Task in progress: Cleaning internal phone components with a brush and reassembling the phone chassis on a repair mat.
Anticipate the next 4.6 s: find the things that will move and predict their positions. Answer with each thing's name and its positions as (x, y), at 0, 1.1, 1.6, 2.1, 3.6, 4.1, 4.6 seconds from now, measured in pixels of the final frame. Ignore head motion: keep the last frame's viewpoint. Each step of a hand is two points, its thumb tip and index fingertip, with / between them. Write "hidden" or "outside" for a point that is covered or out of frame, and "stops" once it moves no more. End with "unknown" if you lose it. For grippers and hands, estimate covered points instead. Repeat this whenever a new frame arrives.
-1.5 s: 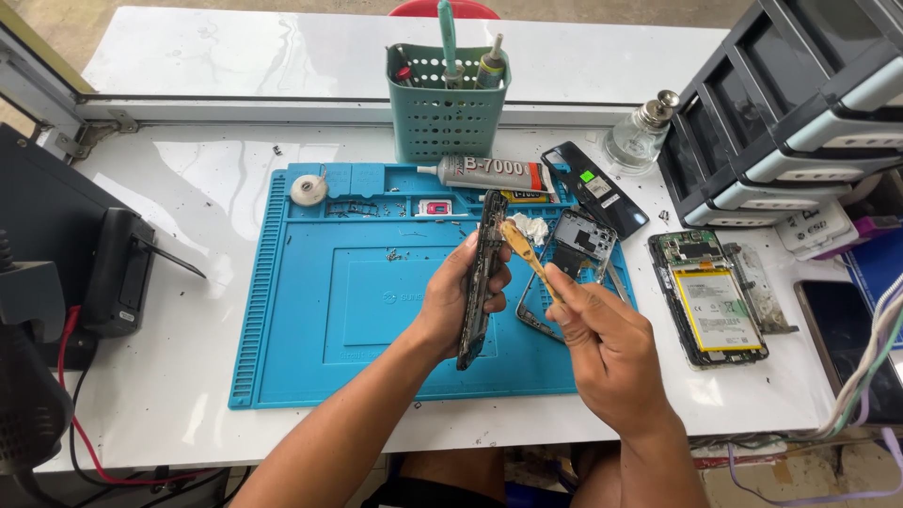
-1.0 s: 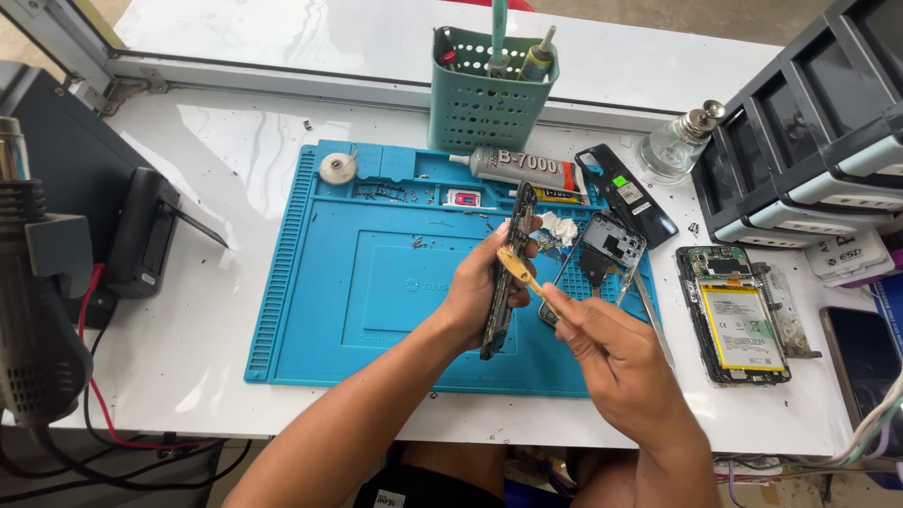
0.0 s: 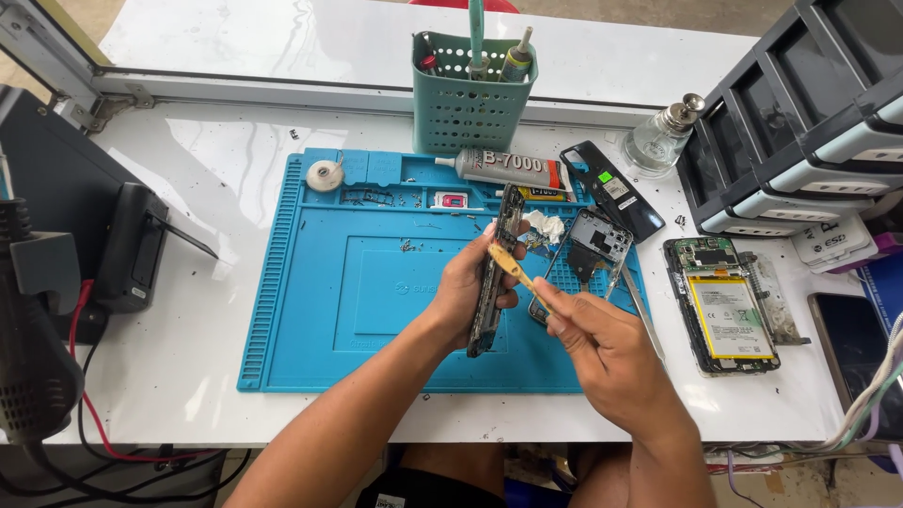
yellow toothbrush: (550, 303) (550, 324) (550, 322) (564, 295) (565, 303) (555, 319) (596, 288)
right hand: (556, 323)/(536, 283) (551, 338)/(529, 297) (556, 334)/(535, 297) (566, 309)/(556, 268) (571, 315)/(557, 276) (556, 332)/(538, 293) (598, 308)/(598, 263)

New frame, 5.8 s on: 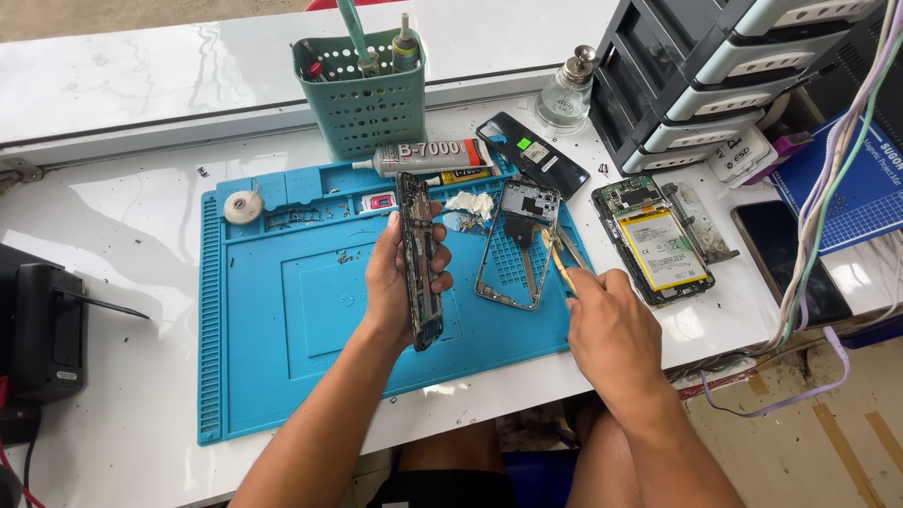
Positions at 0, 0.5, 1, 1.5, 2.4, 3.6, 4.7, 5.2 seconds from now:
phone mid-frame with camera cover: (518, 246) (518, 246) (518, 246) (518, 246) (518, 246) (518, 246) (569, 252) (555, 249)
metal tweezers: (576, 254) (576, 254) (555, 257) (566, 255) (580, 248) (578, 274) stops
left hand: (392, 215)/(438, 203) (389, 216)/(438, 203) (369, 210)/(432, 200) (390, 214)/(427, 193) (389, 215)/(424, 193) (379, 213)/(446, 197) (385, 209)/(461, 204) (387, 213)/(462, 207)
right hand: (575, 300)/(573, 276) (584, 292)/(593, 264) (579, 272)/(584, 259) (581, 277)/(586, 264) (592, 269)/(593, 256) (551, 278)/(554, 281) (625, 248)/(615, 264) (616, 247)/(594, 259)

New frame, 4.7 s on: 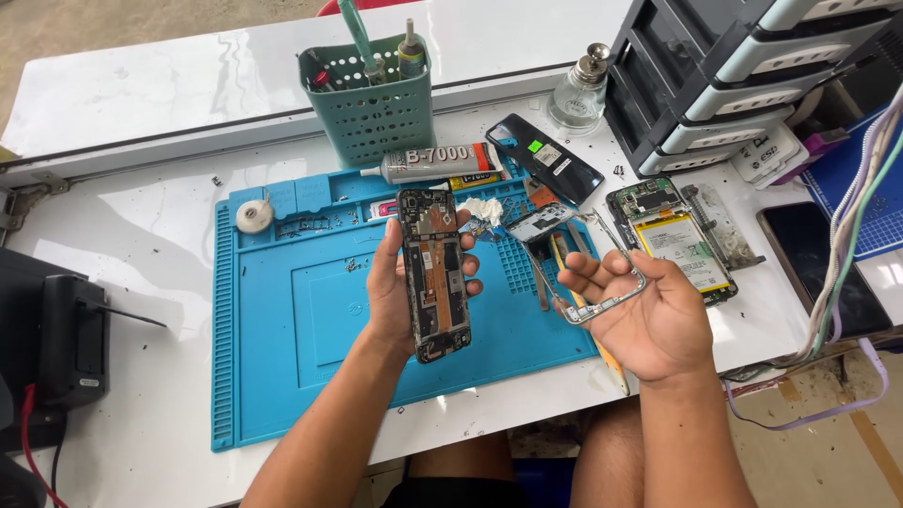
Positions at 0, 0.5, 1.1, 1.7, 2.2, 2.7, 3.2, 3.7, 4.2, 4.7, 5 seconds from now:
phone mid-frame with camera cover: (578, 262) (567, 259) (556, 251) (456, 272) (452, 269) stops
left hand: (390, 221)/(468, 213) (392, 224)/(469, 215) (392, 219)/(462, 216) (382, 217)/(462, 217) (384, 221)/(455, 210) (385, 224)/(455, 215) (403, 226)/(463, 222) stops
right hand: (638, 257)/(627, 274) (628, 257)/(604, 270) (594, 270)/(569, 260) (467, 347)/(480, 296) (455, 350)/(463, 305) (449, 349)/(462, 302) (445, 349)/(463, 300) (443, 348)/(459, 298) (451, 346)/(465, 296) stops

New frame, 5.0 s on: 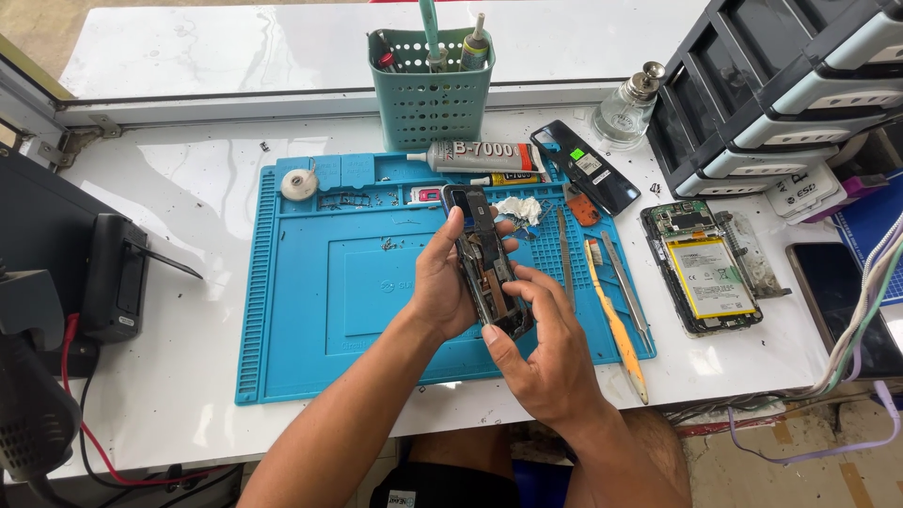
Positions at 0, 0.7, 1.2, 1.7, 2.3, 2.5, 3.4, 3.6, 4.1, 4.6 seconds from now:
opened smartphone body: (484, 264) (455, 245) (455, 242) (462, 244) (464, 248) (457, 243) (475, 256) (488, 266) (495, 272) (496, 278)
phone mid-frame with camera cover: (485, 261) (455, 245) (455, 242) (462, 244) (464, 248) (457, 243) (475, 256) (488, 266) (495, 272) (496, 278)
left hand: (455, 210)/(498, 210) (404, 197)/(464, 182) (408, 200)/(473, 179) (408, 198)/(487, 182) (415, 198)/(498, 188) (408, 197)/(489, 183) (431, 200)/(519, 201) (451, 206)/(536, 215) (484, 214)/(502, 230) (497, 225)/(507, 222)
right hand: (491, 329)/(504, 287) (497, 304)/(484, 299) (477, 314)/(477, 318) (479, 309)/(464, 316) (518, 303)/(490, 332) (512, 298)/(478, 320) (535, 298)/(508, 324) (524, 300)/(525, 335) (524, 308)/(531, 340) (524, 316)/(521, 341)

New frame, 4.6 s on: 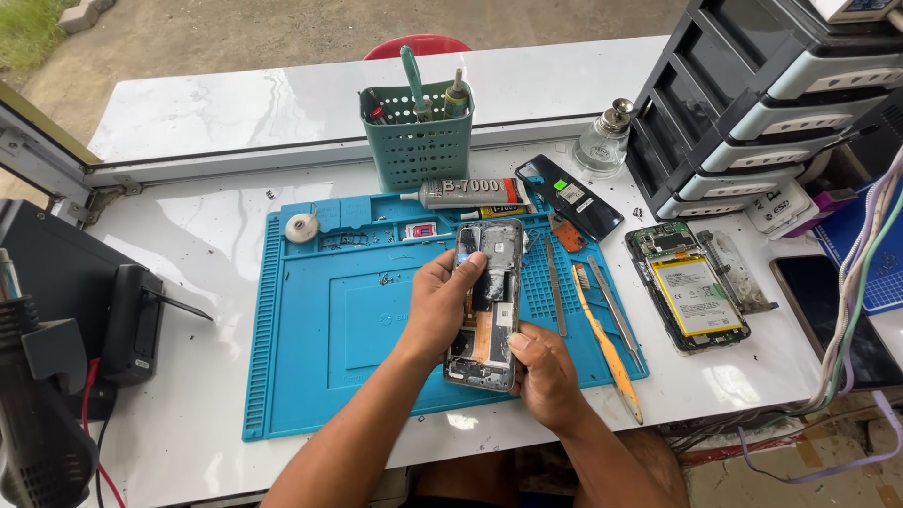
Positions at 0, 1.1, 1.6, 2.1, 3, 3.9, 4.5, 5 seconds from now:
opened smartphone body: (484, 305) (483, 299) (492, 310) (507, 319) (491, 307) (482, 299) (497, 337) (518, 330)
phone mid-frame with camera cover: (484, 305) (483, 299) (492, 310) (507, 319) (491, 307) (482, 299) (497, 337) (518, 330)
left hand: (481, 256)/(492, 253) (479, 245)/(492, 251) (492, 253)/(501, 258) (510, 268)/(518, 267) (487, 251)/(499, 256) (475, 242)/(487, 250) (521, 293)/(524, 317) (533, 287)/(537, 279)
right hand: (512, 340)/(512, 365) (516, 330)/(514, 369) (507, 336)/(516, 372) (541, 310)/(543, 350) (522, 327)/(523, 358) (509, 350)/(512, 378) (583, 305)/(544, 322) (600, 292)/(558, 276)

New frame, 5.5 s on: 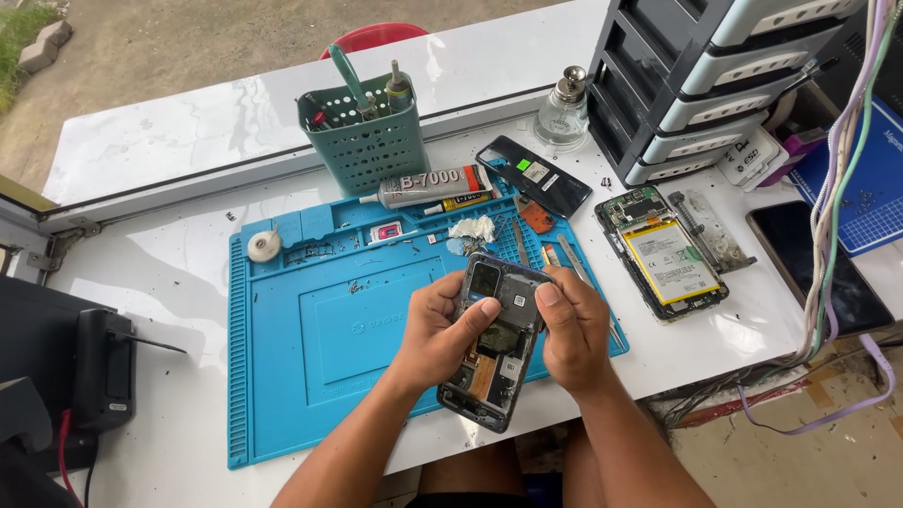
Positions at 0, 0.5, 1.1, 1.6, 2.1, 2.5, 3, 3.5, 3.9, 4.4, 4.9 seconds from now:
opened smartphone body: (492, 341) (483, 337) (472, 336) (492, 349) (501, 336) (472, 248) (476, 281) (503, 267) (495, 278) (516, 278) (535, 259)
phone mid-frame with camera cover: (492, 341) (483, 337) (472, 336) (492, 349) (501, 336) (472, 248) (476, 281) (503, 267) (495, 278) (516, 278) (535, 259)
left hand: (500, 300)/(507, 286) (489, 283)/(498, 285) (476, 279)/(480, 284) (496, 314)/(502, 302) (502, 327)/(497, 301) (462, 227)/(474, 209) (458, 255)/(477, 256) (463, 240)/(492, 226) (478, 249)/(491, 245) (496, 264)/(505, 268) (508, 270)/(518, 263)
right hand: (546, 284)/(544, 320) (526, 290)/(530, 335) (515, 295)/(517, 334) (550, 291)/(532, 321) (562, 297)/(538, 319) (523, 213)/(488, 219) (522, 267)/(494, 262) (569, 220)/(543, 214) (562, 222)/(534, 220) (520, 240)/(538, 241) (553, 229)/(558, 239)

